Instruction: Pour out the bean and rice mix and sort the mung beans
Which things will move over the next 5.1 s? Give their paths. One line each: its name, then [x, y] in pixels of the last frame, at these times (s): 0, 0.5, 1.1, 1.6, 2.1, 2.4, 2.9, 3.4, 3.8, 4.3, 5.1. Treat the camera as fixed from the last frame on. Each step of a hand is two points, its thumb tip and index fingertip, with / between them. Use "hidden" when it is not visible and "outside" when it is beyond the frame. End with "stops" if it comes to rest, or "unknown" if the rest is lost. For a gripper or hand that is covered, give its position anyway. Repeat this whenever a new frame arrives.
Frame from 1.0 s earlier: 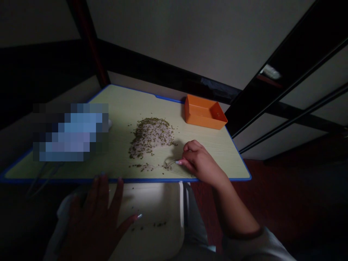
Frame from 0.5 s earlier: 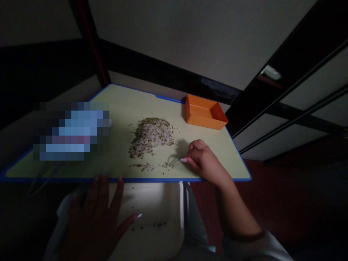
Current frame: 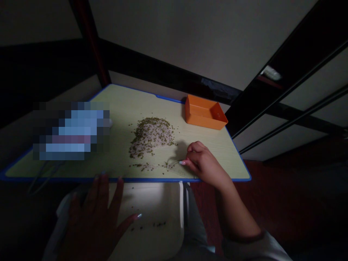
clear plastic protractor: [179, 165] [174, 168] [170, 167] [174, 158] [186, 157] [184, 162] [186, 163] [187, 165] [186, 170] [182, 171] [188, 166]
right hand: [181, 161]/[187, 167] [172, 163]/[180, 166] [167, 162]/[174, 165] [177, 153]/[184, 160] [186, 151]/[192, 159] [183, 155]/[191, 162] [186, 156]/[194, 163] [186, 159]/[196, 166] [184, 163]/[193, 170] [180, 165]/[190, 171] [187, 160]/[196, 168]

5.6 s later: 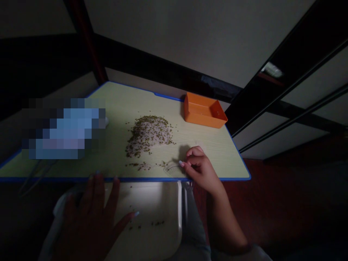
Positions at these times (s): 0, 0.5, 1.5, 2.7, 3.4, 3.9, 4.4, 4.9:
clear plastic protractor: [179, 170] [185, 167] [180, 171] [190, 169] [184, 171] [185, 169] [183, 164] [209, 155]
right hand: [181, 164]/[189, 174] [187, 162]/[196, 172] [184, 163]/[190, 176] [197, 161]/[202, 176] [189, 163]/[196, 175] [191, 162]/[197, 174] [188, 156]/[193, 167] [207, 145]/[208, 153]

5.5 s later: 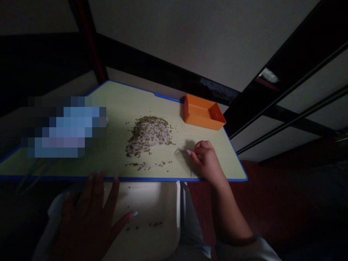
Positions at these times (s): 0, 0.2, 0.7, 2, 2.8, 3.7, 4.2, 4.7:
clear plastic protractor: [186, 160] [181, 164] [184, 165] [179, 167] [177, 165] stops
right hand: [188, 152]/[192, 159] [184, 155]/[190, 163] [187, 158]/[194, 167] [183, 160]/[190, 171] [178, 158]/[186, 167] [175, 159]/[185, 167] [175, 159]/[185, 167] [175, 159]/[183, 165]

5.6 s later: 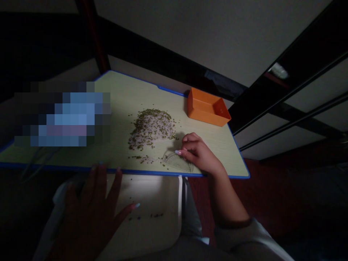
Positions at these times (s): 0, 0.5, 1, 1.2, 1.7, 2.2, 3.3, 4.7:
clear plastic protractor: [177, 159] [176, 161] [172, 166] [172, 164] [177, 159] [170, 162] [165, 167] [183, 160]
left hand: [130, 198]/[121, 174] [137, 204]/[119, 173] [139, 205]/[120, 173] [138, 204]/[119, 173] [138, 208]/[120, 173] stops
right hand: [177, 152]/[185, 159] [177, 154]/[185, 161] [169, 161]/[179, 164] [171, 159]/[182, 165] [176, 153]/[185, 160] [170, 157]/[179, 163] [166, 160]/[176, 167] [187, 153]/[193, 166]

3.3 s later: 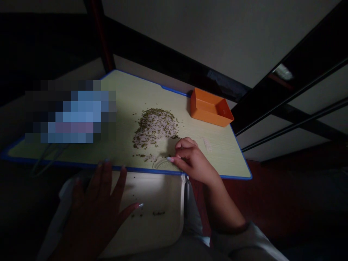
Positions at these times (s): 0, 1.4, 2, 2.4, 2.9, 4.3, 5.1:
clear plastic protractor: [168, 165] [186, 159] [184, 163] [186, 162] [183, 163] [180, 163] [189, 159]
right hand: [169, 159]/[179, 166] [190, 153]/[196, 166] [188, 156]/[195, 168] [191, 155]/[197, 168] [187, 155]/[193, 168] [185, 156]/[191, 168] [194, 151]/[196, 164]

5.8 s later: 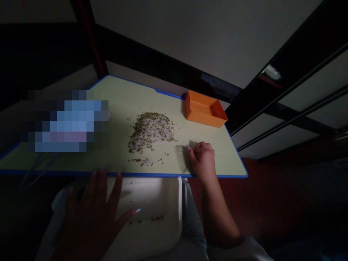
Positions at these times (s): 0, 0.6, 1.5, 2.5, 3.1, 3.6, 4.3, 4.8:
clear plastic protractor: [184, 157] [209, 151] [206, 149] [179, 155] [178, 153] [176, 158] [175, 158] [178, 161]
right hand: [189, 148]/[191, 158] [213, 140]/[212, 147] [209, 137]/[209, 144] [183, 149]/[187, 155] [180, 147]/[187, 156] [177, 151]/[184, 159] [177, 152]/[183, 160] [177, 155]/[186, 163]

